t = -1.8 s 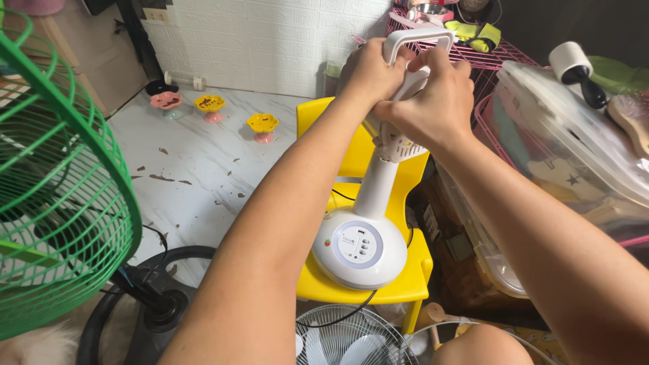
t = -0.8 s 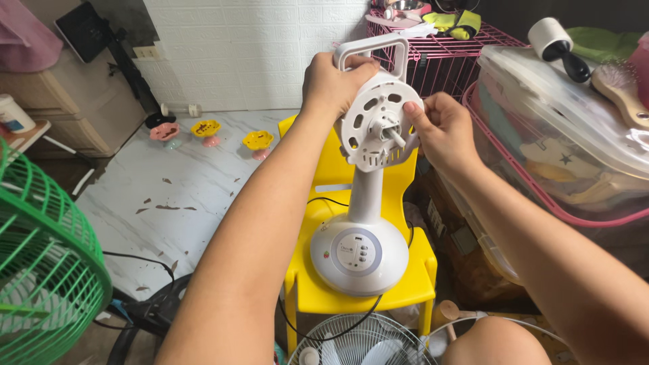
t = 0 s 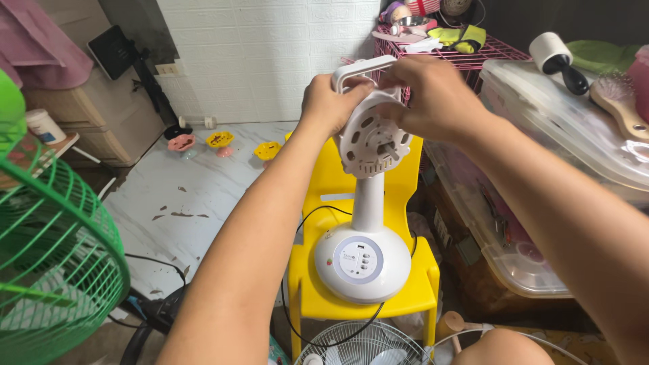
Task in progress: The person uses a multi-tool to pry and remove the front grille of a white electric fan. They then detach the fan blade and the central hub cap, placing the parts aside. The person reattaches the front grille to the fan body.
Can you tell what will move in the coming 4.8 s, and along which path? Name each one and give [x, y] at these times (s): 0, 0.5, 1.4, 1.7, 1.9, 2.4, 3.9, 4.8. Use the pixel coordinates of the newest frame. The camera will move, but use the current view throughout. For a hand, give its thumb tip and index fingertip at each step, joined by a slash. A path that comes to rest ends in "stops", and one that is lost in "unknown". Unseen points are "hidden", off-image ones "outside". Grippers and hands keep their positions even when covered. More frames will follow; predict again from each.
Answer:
white electric fan body: [370, 187] [368, 189] [370, 181] [369, 181] [368, 182] [367, 180] [379, 186] [385, 181]
left hand: [368, 90]/[364, 85] [361, 91]/[355, 86] [348, 140]/[344, 134] [336, 92]/[322, 102] [355, 80]/[331, 98] [354, 92]/[340, 89] [319, 141]/[346, 166] [372, 143]/[321, 66]
right hand: [382, 111]/[389, 86] [373, 126]/[366, 91] [345, 134]/[408, 85] [349, 130]/[413, 84] [355, 127]/[414, 88] [345, 122]/[404, 83] [380, 176]/[380, 155] [384, 172]/[387, 156]

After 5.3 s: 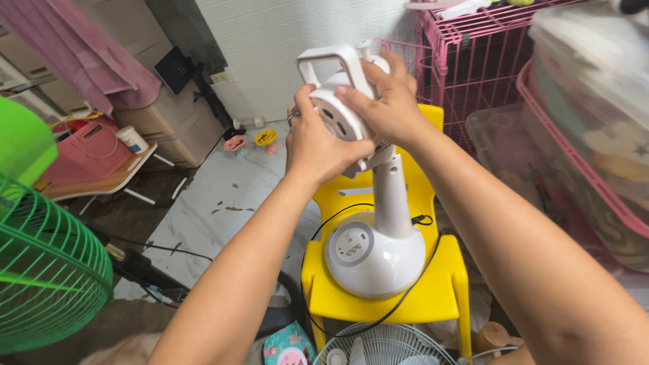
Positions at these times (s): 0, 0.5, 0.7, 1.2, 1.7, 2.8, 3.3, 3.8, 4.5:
white electric fan body: [385, 174] [388, 173] [389, 172] [384, 175] [375, 174] [369, 177] [368, 177] [366, 172] [370, 171]
left hand: [368, 145]/[308, 84] [359, 144]/[316, 82] [357, 145]/[317, 80] [360, 136]/[333, 78] [354, 127]/[325, 83] [331, 70]/[324, 84] [329, 71]/[324, 82] [371, 130]/[323, 76] [365, 133]/[325, 85]
right hand: [341, 97]/[349, 61] [343, 95]/[340, 76] [341, 96]/[339, 76] [339, 95]/[337, 76] [339, 93]/[338, 76] [354, 86]/[342, 80] [353, 85]/[342, 79] [347, 80]/[342, 72] [344, 87]/[343, 74]

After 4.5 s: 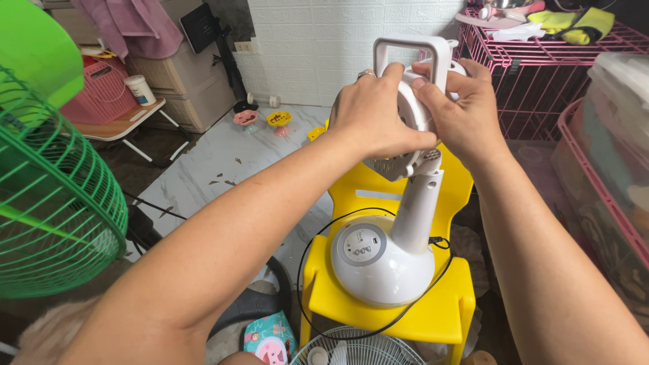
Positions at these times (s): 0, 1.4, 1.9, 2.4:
left hand: [430, 140]/[396, 80] [417, 121]/[392, 68] [412, 151]/[366, 61] [407, 156]/[376, 67]
right hand: [418, 87]/[417, 72] [409, 83]/[419, 64] [453, 54]/[457, 42] [446, 49]/[439, 43]

